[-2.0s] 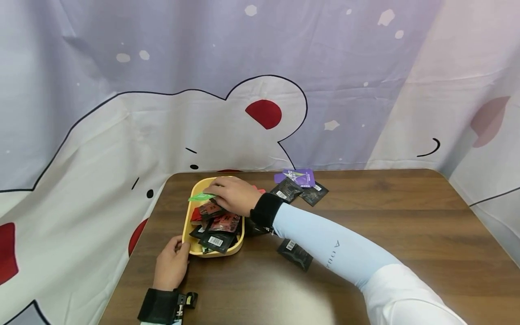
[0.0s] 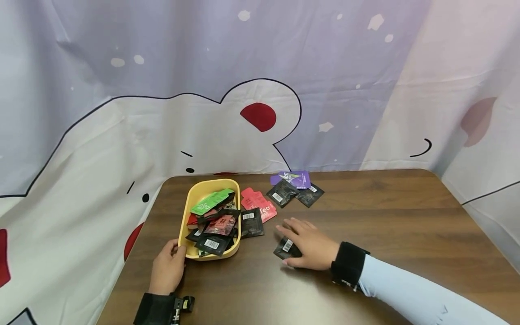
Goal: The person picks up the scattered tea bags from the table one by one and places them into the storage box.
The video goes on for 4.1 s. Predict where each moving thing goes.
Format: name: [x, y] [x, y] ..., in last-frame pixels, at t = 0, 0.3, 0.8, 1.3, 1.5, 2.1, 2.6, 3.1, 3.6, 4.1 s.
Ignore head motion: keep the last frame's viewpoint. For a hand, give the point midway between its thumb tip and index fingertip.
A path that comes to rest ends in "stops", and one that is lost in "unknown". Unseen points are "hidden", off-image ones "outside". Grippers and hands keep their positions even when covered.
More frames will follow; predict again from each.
black tea bag: [288, 249] [292, 251] [291, 248] [287, 240] [279, 235] [235, 208] [204, 199] [203, 197] [223, 199] [223, 199]
right hand: [281, 245] [289, 255] [290, 254] [291, 245] [284, 239] [241, 212] [208, 203] [203, 203] [213, 199] [237, 206]

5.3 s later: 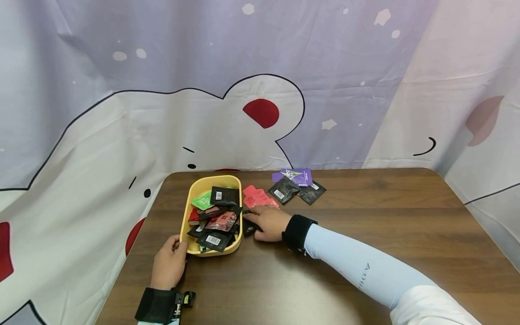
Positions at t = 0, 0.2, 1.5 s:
black tea bag: [250, 223] [250, 219] [237, 188]
right hand: [250, 225] [252, 222] [237, 191]

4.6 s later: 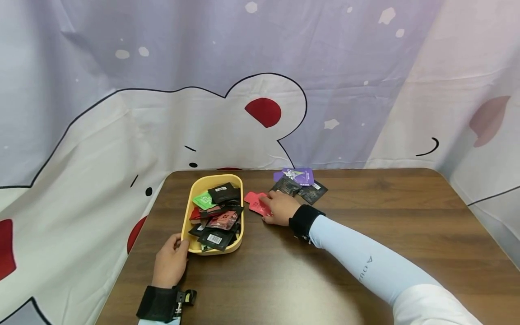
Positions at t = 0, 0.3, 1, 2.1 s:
red tea bag: [258, 203] [258, 203] [265, 192] [202, 184]
right hand: [262, 209] [262, 209] [267, 193] [214, 188]

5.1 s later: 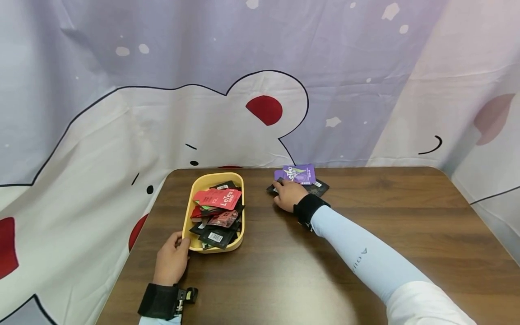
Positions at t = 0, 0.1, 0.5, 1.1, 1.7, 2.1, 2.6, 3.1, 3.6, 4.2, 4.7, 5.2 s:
black tea bag: [275, 189] [274, 187] [270, 180] [229, 182] [207, 191] [214, 203] stops
black tea bag: [318, 188] [318, 188] [318, 188] [318, 188] [318, 188] [318, 188] [318, 188] [318, 188] [305, 190] [308, 194] [307, 193] [258, 186]
right hand: [277, 189] [278, 189] [274, 185] [234, 185] [211, 195] [206, 197] [233, 190] [284, 185] [310, 185] [314, 195] [311, 194] [262, 188]

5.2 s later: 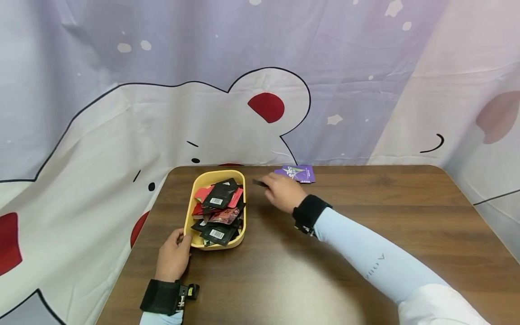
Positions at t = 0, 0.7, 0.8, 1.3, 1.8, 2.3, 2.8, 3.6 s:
black tea bag: [260, 183] [211, 189] [219, 192] stops
purple tea bag: [296, 173] [296, 173] [296, 173] [296, 173] [296, 173] [290, 173] [283, 176] [277, 177]
right hand: [264, 186] [214, 193] [210, 193] [215, 194] [256, 178] [287, 176] [289, 177] [283, 177]

